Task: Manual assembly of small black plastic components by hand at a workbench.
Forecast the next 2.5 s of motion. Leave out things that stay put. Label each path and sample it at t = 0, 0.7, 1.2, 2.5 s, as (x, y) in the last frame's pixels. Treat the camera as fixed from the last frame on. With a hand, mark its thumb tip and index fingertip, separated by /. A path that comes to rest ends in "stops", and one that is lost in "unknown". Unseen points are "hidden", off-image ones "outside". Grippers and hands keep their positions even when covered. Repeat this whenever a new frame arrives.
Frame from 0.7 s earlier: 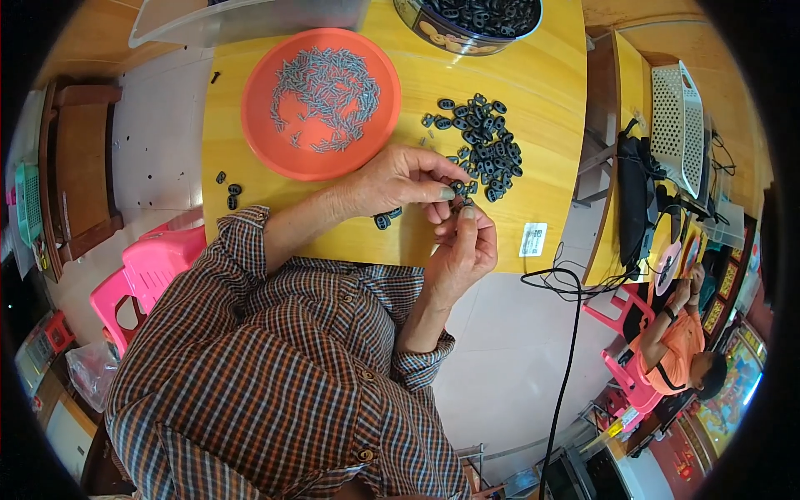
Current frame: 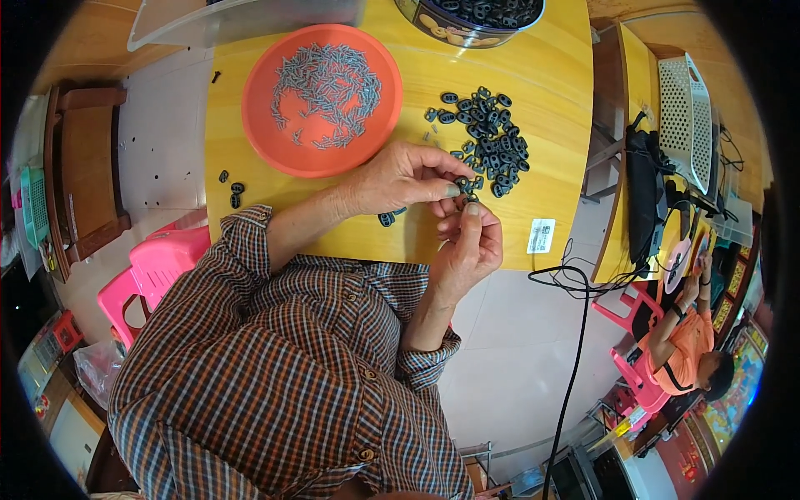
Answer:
black oval plastic housing: (464, 185) (465, 186) (463, 188) (462, 206)
left hand: (451, 189)/(470, 177) (451, 192)/(471, 181) (450, 196)/(469, 183) (446, 207)/(468, 200)

